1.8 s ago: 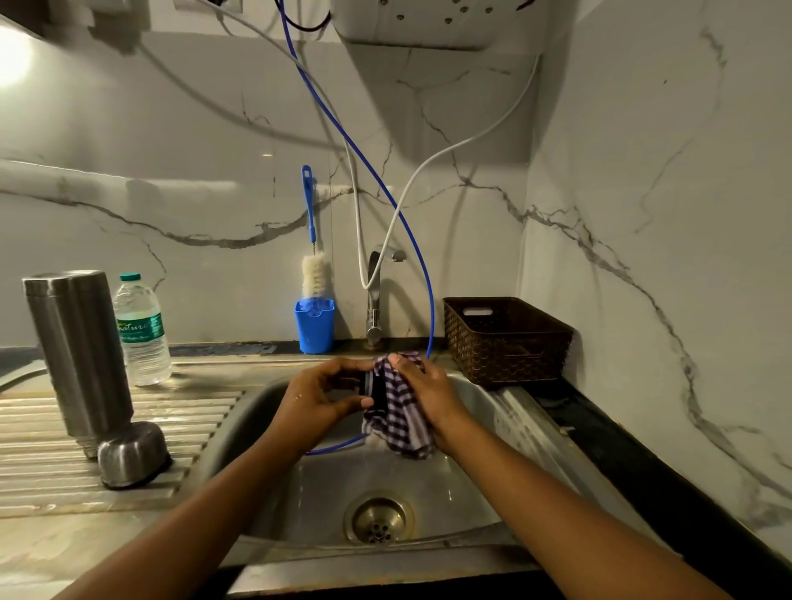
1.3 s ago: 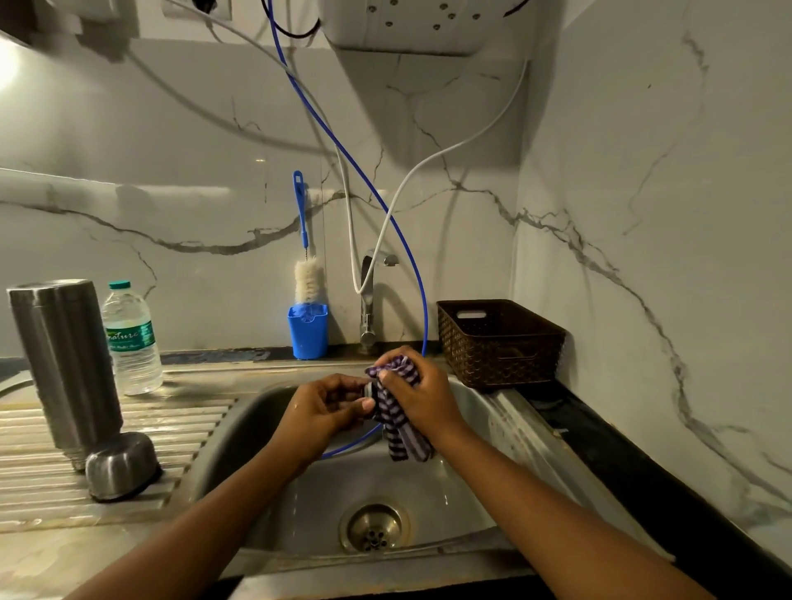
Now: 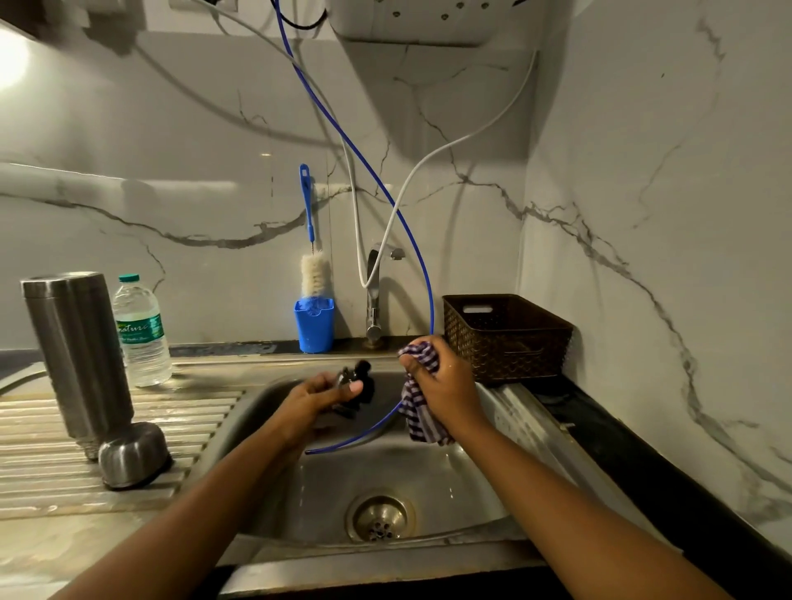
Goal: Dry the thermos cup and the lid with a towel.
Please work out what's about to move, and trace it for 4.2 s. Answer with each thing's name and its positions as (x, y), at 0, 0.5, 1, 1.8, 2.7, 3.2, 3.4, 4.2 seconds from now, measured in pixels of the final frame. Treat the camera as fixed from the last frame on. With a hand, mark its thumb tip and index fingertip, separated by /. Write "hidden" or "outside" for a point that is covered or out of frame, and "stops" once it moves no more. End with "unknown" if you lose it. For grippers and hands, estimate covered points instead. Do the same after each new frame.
purple checkered towel: (420, 393) (426, 395) (421, 405) (394, 404) (394, 403) (425, 431) (426, 407) (424, 394)
black thermos stopper lid: (356, 386) (331, 445) (346, 406) (367, 391) (369, 405) (379, 405) (382, 403) (367, 394)
left hand: (368, 390)/(358, 382) (349, 433)/(340, 426) (349, 402)/(341, 396) (380, 409)/(370, 372) (378, 390)/(378, 400) (392, 425)/(384, 381) (389, 422)/(375, 393) (371, 406)/(369, 388)
right hand: (401, 353)/(410, 346) (410, 352)/(420, 343) (411, 365)/(421, 356) (385, 352)/(385, 360) (381, 357)/(388, 360) (383, 361)/(387, 399) (387, 365)/(401, 377) (409, 351)/(418, 347)

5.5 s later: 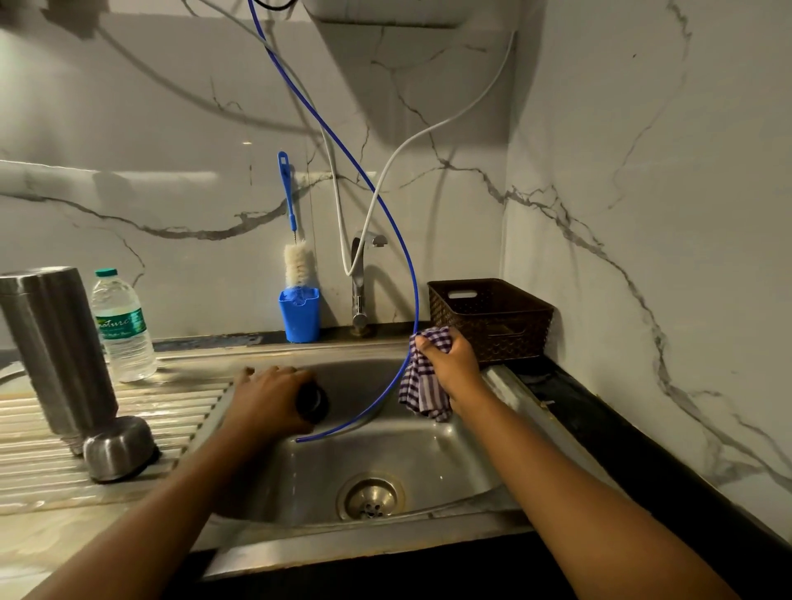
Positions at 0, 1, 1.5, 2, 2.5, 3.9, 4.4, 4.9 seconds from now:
purple checkered towel: (426, 377) (276, 419) (267, 444) (275, 441) (337, 394) (395, 367) (363, 395) (368, 409)
black thermos stopper lid: (311, 401) outside outside stops
small steel thermos cup: (119, 448) (119, 448) (119, 448) (124, 448) (255, 369) (296, 454) (314, 390) (317, 387)
left hand: (335, 388)/(316, 358) (3, 464)/outside outside (112, 456)/(140, 399) (258, 369)/(249, 358) (290, 474)/(301, 427) (333, 426)/(326, 370) (329, 419)/(325, 369)
right hand: (418, 332)/(433, 328) (247, 396)/(276, 378) (246, 415)/(266, 393) (252, 412)/(274, 389) (323, 358)/(350, 342) (384, 350)/(398, 332) (348, 378)/(350, 355) (341, 387)/(333, 362)

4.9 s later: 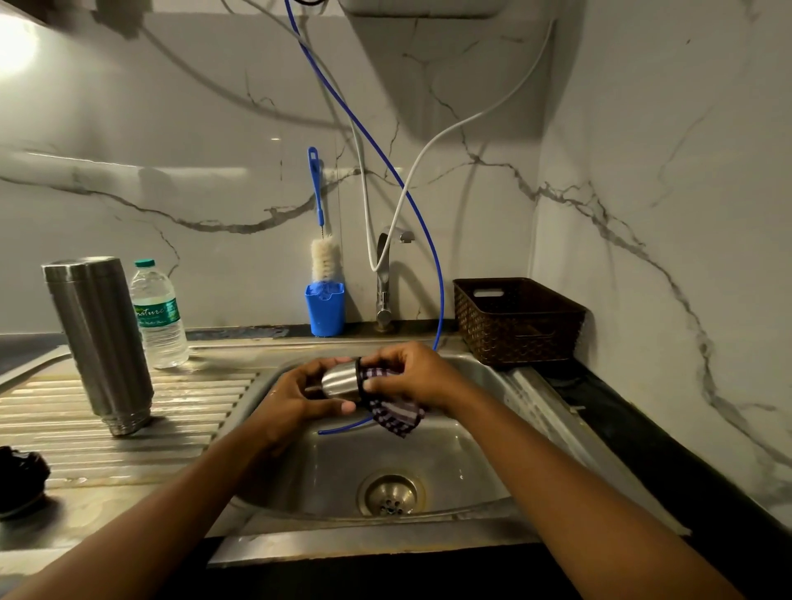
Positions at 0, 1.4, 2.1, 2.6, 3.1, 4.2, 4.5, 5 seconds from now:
purple checkered towel: (394, 406) (359, 382) (356, 383) (373, 388) (387, 378) (376, 398) (408, 402) (354, 383)
small steel thermos cup: (343, 381) (328, 384) (326, 378) (338, 379) (345, 374) (324, 367) stops
left hand: (355, 414)/(351, 364) (329, 396)/(344, 378) (332, 382)/(346, 364) (354, 412)/(350, 353) (360, 405)/(350, 350) (345, 384)/(328, 356) (338, 373)/(324, 354) (335, 363)/(330, 362)
right hand: (367, 382)/(359, 358) (352, 391)/(346, 373) (356, 384)/(347, 366) (355, 379)/(357, 370) (372, 354)/(370, 353) (373, 365)/(374, 358) (412, 358)/(401, 374) (343, 366)/(356, 330)

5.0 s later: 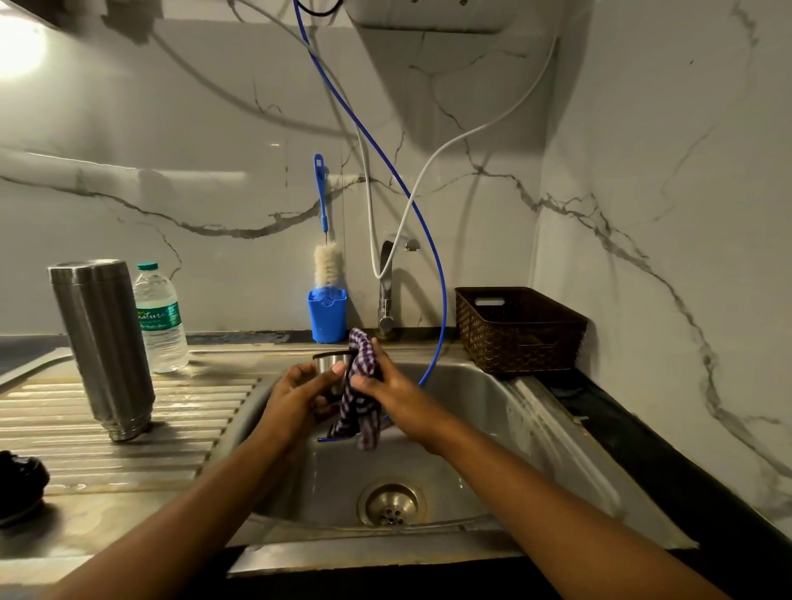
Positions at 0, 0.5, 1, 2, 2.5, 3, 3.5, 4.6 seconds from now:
purple checkered towel: (360, 391) (361, 367) (372, 372) (378, 422) (353, 381) (376, 422) (350, 383) (354, 387)
small steel thermos cup: (332, 371) (342, 373) (358, 378) (364, 383) (346, 385) (360, 391) (340, 386) (344, 391)
left hand: (342, 370)/(336, 369) (347, 372)/(354, 367) (345, 377)/(357, 382) (352, 379)/(363, 381) (352, 377)/(360, 384) (353, 386)/(361, 394) (340, 383)/(353, 378) (344, 388)/(356, 384)
right hand: (350, 374)/(362, 338) (328, 401)/(369, 325) (343, 403)/(364, 338) (346, 412)/(367, 365) (336, 412)/(354, 344) (339, 424)/(361, 366) (344, 418)/(344, 345) (347, 420)/(350, 350)

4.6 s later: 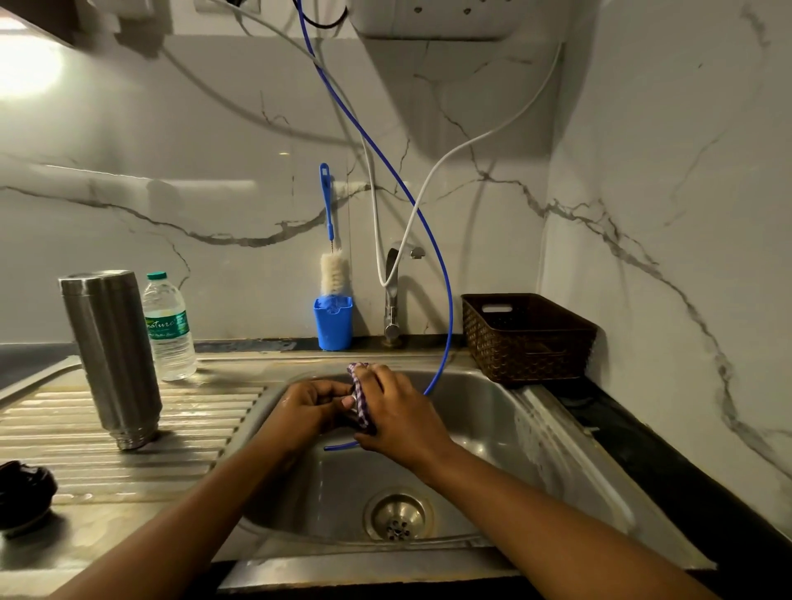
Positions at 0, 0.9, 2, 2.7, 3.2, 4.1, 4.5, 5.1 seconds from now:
purple checkered towel: (359, 397) (389, 428) (389, 435) (378, 388) (374, 378) (387, 400) (380, 405) (385, 424)
small steel thermos cup: (349, 401) (372, 389) (372, 386) (348, 377) (348, 370) (353, 384) (337, 381) (346, 390)
left hand: (349, 398)/(361, 393) (350, 398)/(364, 385) (361, 394)/(366, 382) (333, 376)/(346, 368) (334, 371)/(349, 363) (333, 363)/(336, 361) (354, 410)/(349, 360) (347, 389)/(346, 367)
right hand: (352, 431)/(355, 359) (354, 419)/(372, 378) (353, 418)/(370, 379) (356, 383)/(382, 327) (348, 383)/(378, 326) (345, 420)/(363, 361) (357, 412)/(357, 368) (349, 418)/(365, 374)

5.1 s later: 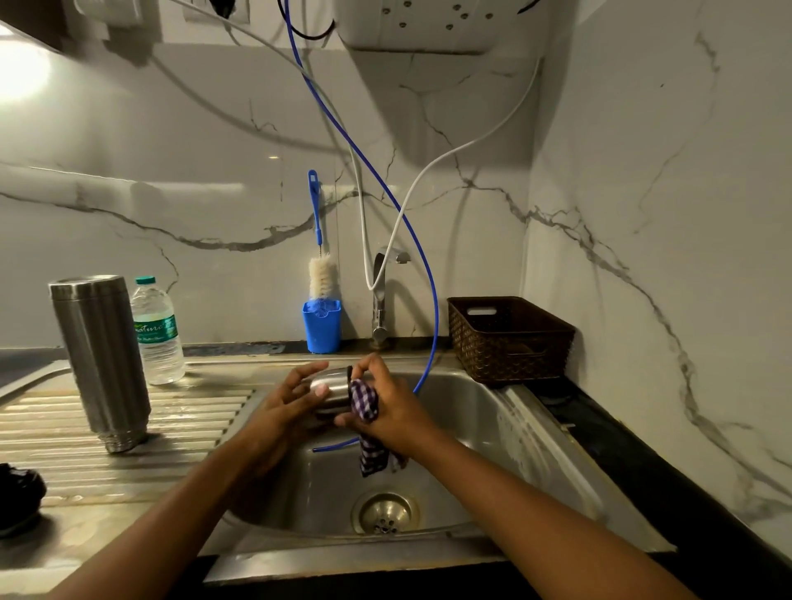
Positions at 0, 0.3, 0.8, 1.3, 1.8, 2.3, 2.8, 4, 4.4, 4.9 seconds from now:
purple checkered towel: (370, 423) (371, 434) (374, 429) (358, 406) (357, 406) (376, 386) (307, 431) (300, 446) (358, 414) (424, 403)
small steel thermos cup: (332, 391) (330, 405) (334, 393) (323, 398) (320, 404) (300, 422) (140, 447) (101, 513) stops
steel thermos flask: (101, 361) (101, 361) (101, 361) (101, 361) (101, 361) (101, 361) (101, 361) (103, 363) (215, 325) (302, 363)
left hand: (333, 389)/(333, 369) (332, 380)/(341, 391) (338, 411)/(337, 374) (329, 377)/(343, 383) (331, 389)/(339, 388) (321, 441)/(320, 396) (137, 460)/(188, 407) (131, 352)/(79, 333) (233, 320)/(195, 308) (295, 357)/(281, 357)
right hand: (335, 418)/(350, 376) (328, 421)/(346, 377) (331, 416)/(352, 371) (357, 420)/(329, 407) (358, 420)/(329, 412) (371, 396)/(363, 382) (297, 409)/(305, 374) (293, 425)/(301, 401) (349, 393)/(361, 382) (429, 372)/(418, 379)

